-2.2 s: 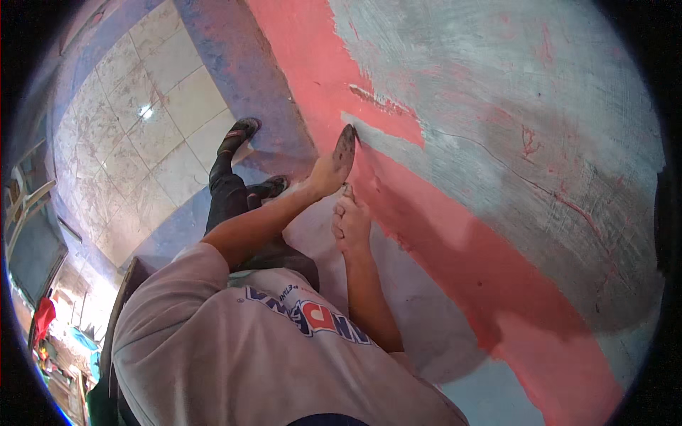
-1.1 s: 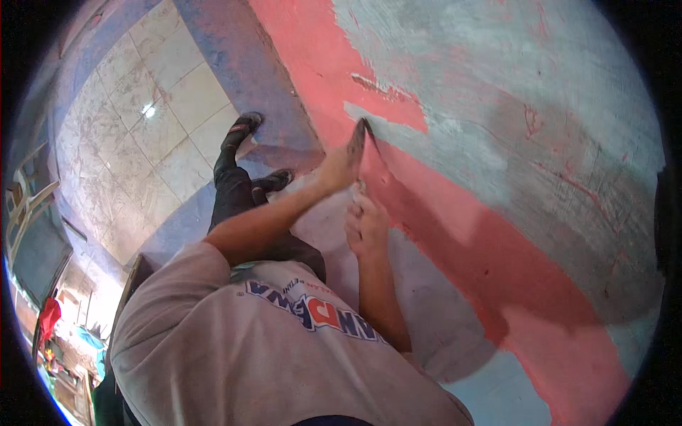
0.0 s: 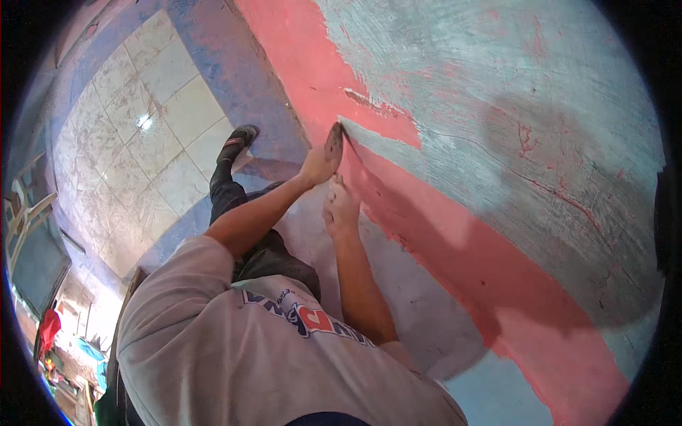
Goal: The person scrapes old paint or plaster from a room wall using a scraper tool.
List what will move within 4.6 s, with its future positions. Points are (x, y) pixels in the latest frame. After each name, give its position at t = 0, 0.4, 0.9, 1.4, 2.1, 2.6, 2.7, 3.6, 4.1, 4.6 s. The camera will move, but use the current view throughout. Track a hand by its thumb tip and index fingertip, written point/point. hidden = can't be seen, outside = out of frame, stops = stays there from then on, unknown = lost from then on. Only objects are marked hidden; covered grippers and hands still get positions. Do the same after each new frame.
metal trowel with wooden handle: (335, 145) (338, 145) (348, 165) (352, 167) (341, 161) (344, 162) (328, 145) (342, 159) (344, 164) (336, 144)
left hand: (335, 153)/(335, 133) (337, 152)/(331, 128) (351, 170)/(349, 150) (352, 177)/(350, 170) (346, 169)/(347, 149) (347, 164)/(347, 141) (343, 153)/(339, 132) (345, 164)/(345, 142) (344, 173)/(345, 144) (337, 155)/(333, 132)
right hand: (335, 186)/(333, 192) (338, 188)/(339, 184) (348, 207)/(348, 208) (353, 209)/(350, 217) (344, 202)/(343, 206) (341, 198)/(340, 202) (341, 185)/(340, 190) (340, 200)/(342, 198) (342, 210)/(343, 210) (336, 189)/(338, 187)

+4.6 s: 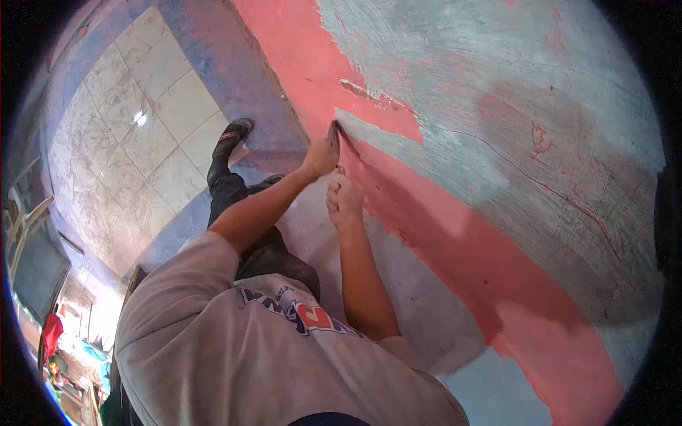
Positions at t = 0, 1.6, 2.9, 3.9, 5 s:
metal trowel with wooden handle: (334, 138) (320, 226) (203, 276) (359, 216) (420, 178)
left hand: (335, 149)/(331, 125) (157, 152)/(151, 148) (144, 147)/(142, 147) (311, 171)/(321, 170) (440, 190)/(432, 198)
right hand: (334, 184)/(336, 182) (315, 234)/(311, 244) (199, 271)/(198, 272) (323, 266)/(329, 256) (428, 289)/(441, 270)

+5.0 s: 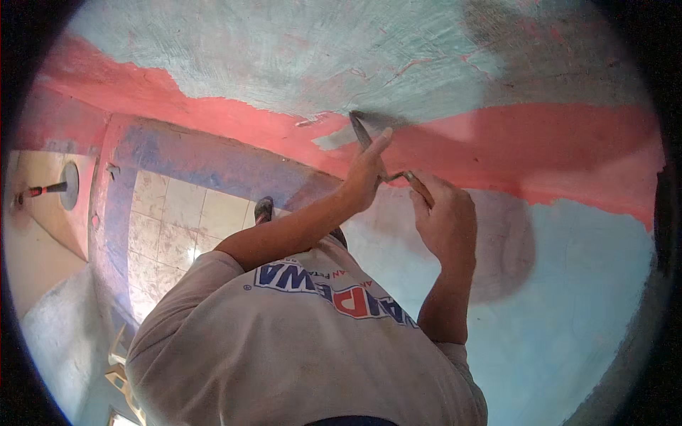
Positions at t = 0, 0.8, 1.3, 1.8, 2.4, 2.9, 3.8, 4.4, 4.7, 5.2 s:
metal trowel with wooden handle: (363, 138) (365, 147) (357, 141) (350, 141) (363, 149) (346, 138) (362, 155) (346, 147) (349, 148) (346, 129)
left hand: (385, 134)/(393, 142) (370, 153)/(374, 153) (362, 151)/(364, 149) (349, 145)/(352, 146) (352, 146)/(359, 152) (350, 150)/(354, 158) (380, 164)/(357, 131) (366, 153)/(339, 128) (358, 150)/(342, 129) (358, 135)/(360, 133)
right hand: (419, 193)/(420, 176) (399, 197)/(400, 182) (397, 196)/(396, 179) (386, 190)/(386, 174) (396, 197)/(393, 180) (395, 195)/(396, 182) (397, 205)/(398, 191) (393, 192)/(393, 179) (395, 188)/(394, 177) (410, 180)/(404, 163)

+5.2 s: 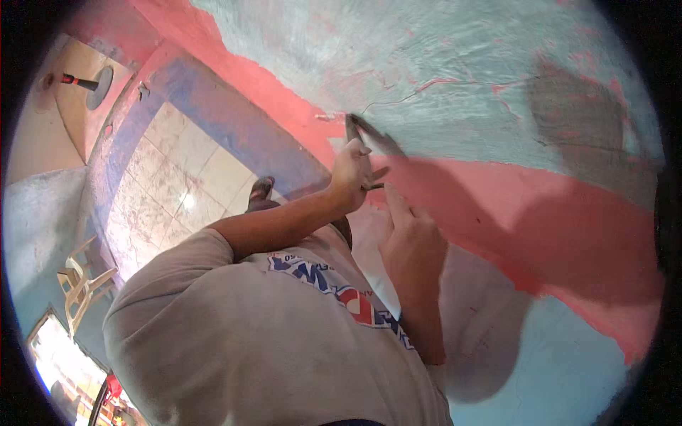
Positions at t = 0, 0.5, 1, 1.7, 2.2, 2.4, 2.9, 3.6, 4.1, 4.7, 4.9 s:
metal trowel with wooden handle: (354, 134) (346, 143) (350, 146) (347, 145) (350, 147) (353, 150) (349, 152) (356, 151) (350, 149) (360, 192) (349, 189)
left hand: (366, 146)/(370, 146) (353, 141)/(357, 143) (353, 145)/(357, 142) (347, 142)/(353, 139) (346, 132)/(352, 129) (346, 130)/(351, 131) (346, 141)/(358, 137) (350, 136)/(363, 129) (346, 135)/(354, 137) (109, 231)/(114, 215) (196, 272)/(201, 271)
right hand: (396, 211)/(397, 190) (364, 192)/(376, 178) (361, 206)/(377, 184) (352, 206)/(362, 199) (361, 195)/(363, 193) (365, 199)/(368, 197) (359, 197)/(361, 199) (376, 197)/(379, 197) (368, 193)/(372, 195) (372, 223)/(375, 213) (362, 197)/(362, 186)

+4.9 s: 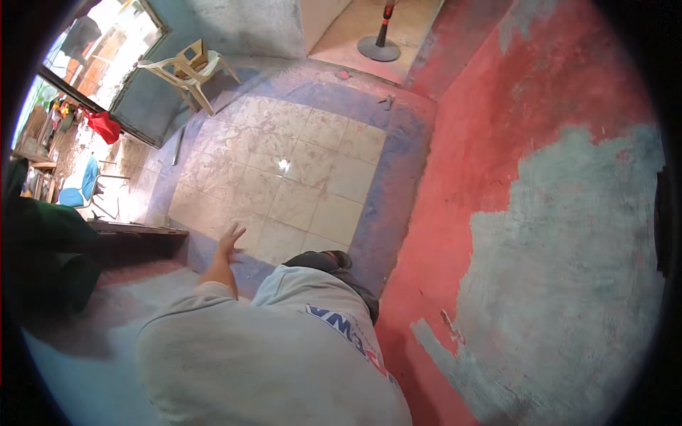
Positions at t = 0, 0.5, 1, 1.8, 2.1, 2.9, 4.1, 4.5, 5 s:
metal trowel with wooden handle: (392, 351) (394, 332) (421, 344) (493, 371) (422, 352) (437, 358) (439, 353) (437, 351) (438, 347)
left hand: (254, 236)/(254, 238) (292, 173)/(289, 161) (275, 230)/(273, 237) (362, 194)/(363, 196) (413, 278)/(410, 280) (435, 351)/(434, 355) (441, 342)/(445, 348) (440, 336)/(443, 342) (442, 335)/(445, 340)
right hand: (388, 361)/(396, 357) (399, 334)/(405, 326) (422, 303)/(424, 289) (462, 396)/(460, 376) (395, 369)/(396, 370) (416, 388)/(427, 385) (420, 383)/(423, 382) (412, 375)/(414, 377) (421, 376)/(418, 377)

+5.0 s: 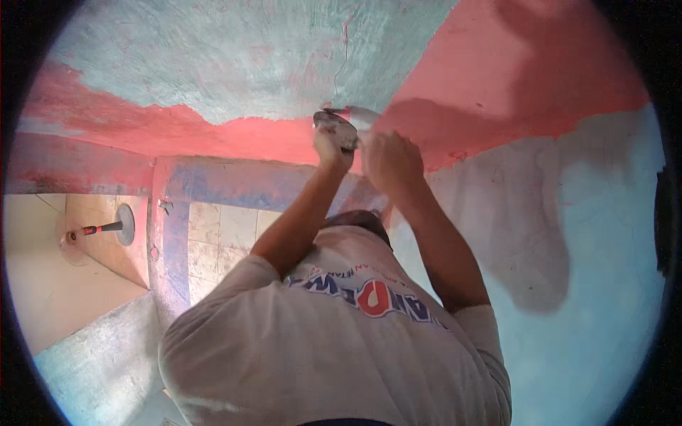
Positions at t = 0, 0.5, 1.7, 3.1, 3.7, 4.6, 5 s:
metal trowel with wooden handle: (338, 130) (346, 128) (359, 131) (358, 127) (340, 133) (345, 134) (343, 128)
left hand: (331, 125)/(338, 117) (337, 119)/(344, 116) (353, 130)/(363, 126) (373, 139)/(378, 135) (351, 137)/(353, 135) (352, 137)/(358, 134) (356, 128)/(357, 122)
right hand: (371, 147)/(376, 147) (379, 137)/(385, 138) (389, 151)/(393, 145) (396, 157)/(388, 159) (371, 149)/(370, 149) (368, 158)/(366, 159) (374, 138)/(372, 141)

